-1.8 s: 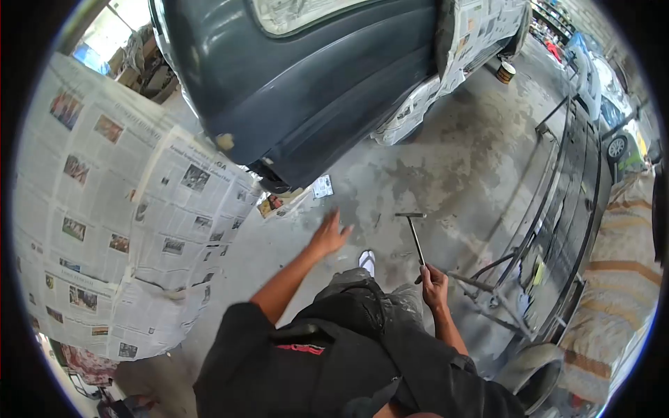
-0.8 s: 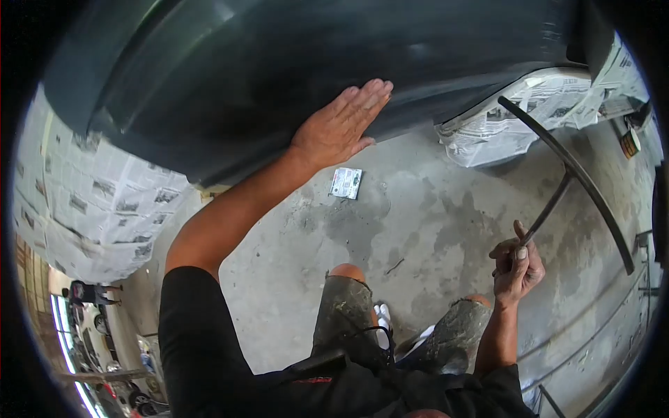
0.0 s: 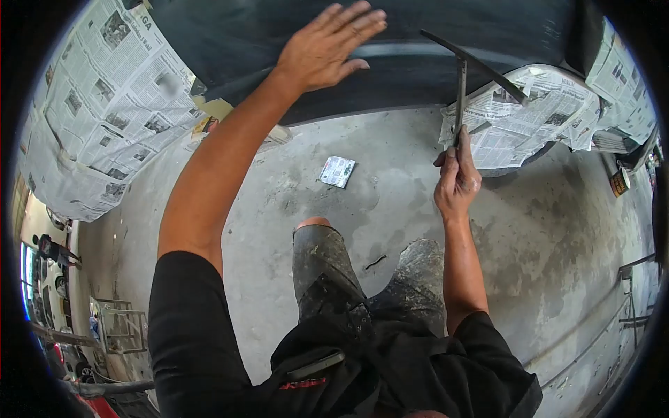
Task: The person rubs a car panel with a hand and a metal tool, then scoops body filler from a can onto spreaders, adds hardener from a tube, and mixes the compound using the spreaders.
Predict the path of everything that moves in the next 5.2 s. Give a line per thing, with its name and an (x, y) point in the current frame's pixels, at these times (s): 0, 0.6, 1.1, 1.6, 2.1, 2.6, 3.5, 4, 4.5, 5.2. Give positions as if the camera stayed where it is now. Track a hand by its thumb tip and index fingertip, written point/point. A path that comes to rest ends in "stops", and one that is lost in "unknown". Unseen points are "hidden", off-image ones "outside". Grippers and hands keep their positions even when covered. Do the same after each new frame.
T-shaped metal pick hammer: (461, 90) (442, 89) (449, 96) (432, 93) (461, 101) (449, 84) (441, 86) (464, 104) (504, 161) (531, 185)
right hand: (451, 151)/(461, 126) (439, 140)/(442, 118) (449, 145)/(452, 122) (439, 135)/(440, 112) (458, 139)/(464, 116) (457, 132)/(460, 108) (451, 131)/(450, 108) (455, 129)/(461, 107) (482, 189)/(495, 169) (507, 210)/(526, 192)

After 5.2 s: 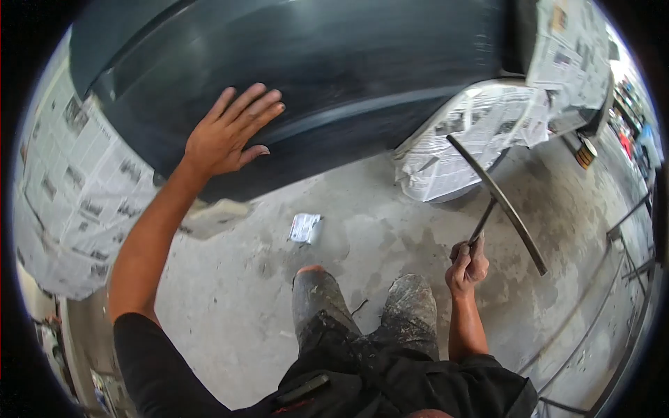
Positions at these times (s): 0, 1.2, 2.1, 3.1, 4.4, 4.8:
T-shaped metal pick hammer: (486, 214) (439, 350) outside hidden hidden hidden
left hand: (267, 155)/(277, 102) (245, 411)/(239, 383) (193, 405)/(191, 395) (169, 393)/(172, 383) unknown
right hand: (467, 244)/(482, 224) (428, 379)/(424, 376) outside unknown

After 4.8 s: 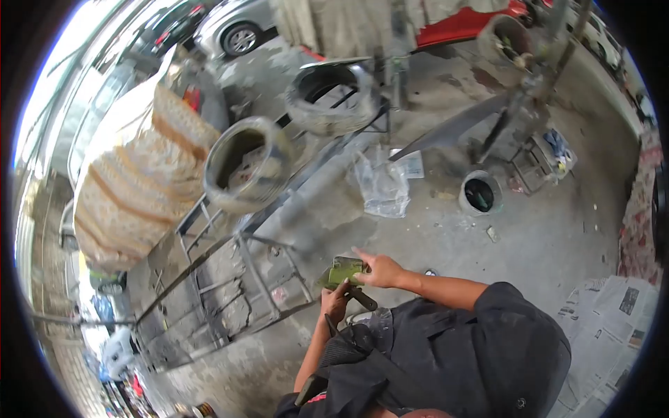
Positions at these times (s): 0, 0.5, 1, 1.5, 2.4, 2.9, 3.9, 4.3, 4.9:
green plastic spreader: (344, 275) (524, 196) (578, 180) (609, 174) (631, 140) (627, 108) (614, 71) (599, 57) (579, 37)
metal putty knife: (349, 287) (489, 186) (558, 172) (594, 179) (628, 141) (623, 109) (608, 73) (599, 60) (570, 31)
left hand: (346, 282)/(349, 278) (499, 196)/(495, 192) (560, 165)/(561, 178) (593, 187)/(593, 188) (629, 146)/(629, 147) (624, 114)/(623, 114) (610, 76)/(609, 75) (599, 60)/(597, 60) (571, 32)/(571, 33)
right hand: (359, 277)/(353, 258) (521, 204)/(515, 198) (577, 187)/(573, 184) (607, 178)/(605, 179) (629, 142)/(629, 140) (624, 113)/(625, 109) (613, 73)/(613, 74) (598, 58)/(597, 61) (577, 38)/(577, 39)

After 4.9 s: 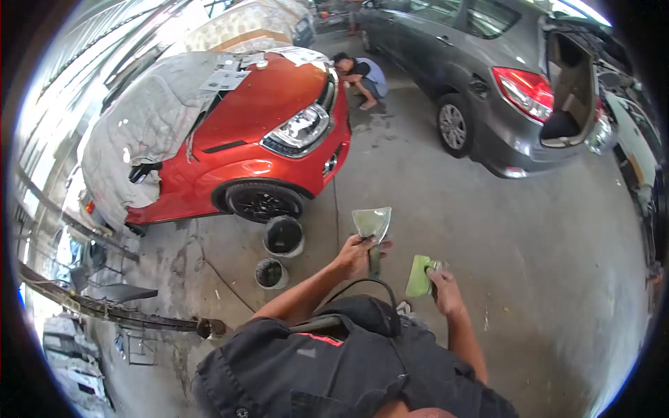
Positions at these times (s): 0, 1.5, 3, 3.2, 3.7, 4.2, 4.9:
green plastic spreader: (420, 276) (422, 49) (364, 13) (354, 9) (335, 5) stops
metal putty knife: (373, 229) (415, 43) (358, 11) (346, 8) (329, 7) (337, 4) (336, 5)
left hand: (376, 237)/(384, 238) (387, 126)/(387, 133) (354, 28)/(354, 31) (342, 10)/(341, 12) (324, 9)/(324, 10) (328, 13)/(329, 15) (325, 22)/(323, 26)
right hand: (429, 270)/(423, 272) (423, 46)/(423, 49) (364, 11)/(365, 13) (353, 7)/(354, 9) (334, 4)/(334, 6) (341, 3)/(343, 5) (338, 6)/(341, 5)

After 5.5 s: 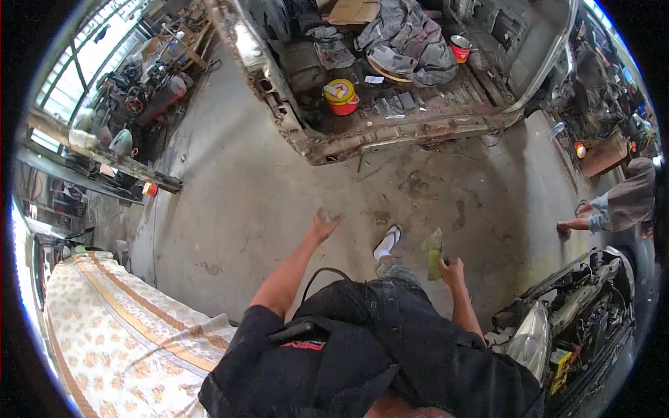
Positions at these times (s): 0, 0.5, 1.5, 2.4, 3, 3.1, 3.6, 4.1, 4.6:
green plastic spreader: (435, 264) (419, 146) (364, 79) (356, 95) (370, 101) (373, 96) (358, 90) (360, 90) (399, 75)
metal putty knife: (434, 242) (408, 128) (351, 75) (340, 94) (348, 102) (350, 98) (339, 93) (342, 92) (376, 72)
round yellow can lid: (339, 91) (339, 91) (330, 87) (325, 88) (324, 90) (324, 91) (323, 89) (323, 90) (337, 87)
small white hardener tube: (333, 90) (333, 90) (321, 85) (317, 87) (317, 87) (316, 88) (316, 85) (316, 86) (328, 88)
left hand: (342, 218)/(318, 211) (358, 102)/(330, 112) (335, 81)/(330, 89) (326, 82)/(329, 93) (324, 85)/(327, 93) (324, 87)/(328, 94) (324, 84)/(326, 92) (323, 85)/(326, 93) (350, 86)/(323, 92)
right hand: (438, 260)/(446, 267) (420, 141)/(428, 147) (365, 76)/(369, 78) (354, 92)/(356, 95) (372, 101)/(371, 99) (372, 96)/(370, 95) (352, 82)/(354, 84) (358, 84)/(358, 89) (400, 70)/(394, 76)

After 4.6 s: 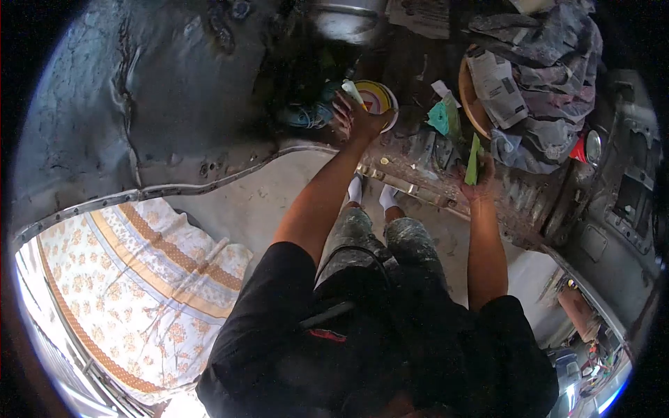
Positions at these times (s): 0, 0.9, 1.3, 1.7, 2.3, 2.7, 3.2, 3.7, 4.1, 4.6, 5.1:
green plastic spreader: (474, 160) (399, 184) (382, 173) (396, 179) (377, 172) (338, 171) (345, 195) (373, 196) (375, 203) (376, 207) (372, 210)
metal putty knife: (450, 119) (345, 153) (353, 163) (339, 158) (327, 181) (296, 173) (311, 183) (342, 169) (346, 173) stops
small white hardener tube: (353, 94) (359, 100) (359, 100) (359, 100) (359, 100) (355, 97) (369, 108) (371, 161) (378, 160) stops
left hand: (390, 113)/(345, 91) (378, 174)/(387, 166) (352, 184)/(344, 152) (334, 191)/(322, 162) (333, 206)/(343, 218) (329, 187)/(320, 180) (331, 203)/(327, 197) (355, 199)/(353, 191) (358, 204)/(355, 193) (358, 208)/(355, 194) (356, 213)/(353, 198)
right hand: (481, 154)/(466, 150) (414, 174)/(395, 164) (391, 165)/(378, 150) (419, 174)/(403, 154) (394, 180)/(375, 166) (355, 122)/(360, 103) (361, 111)/(366, 108) (376, 166)/(366, 151) (380, 170)/(370, 150) (378, 170)/(374, 156) (379, 168)/(375, 157)

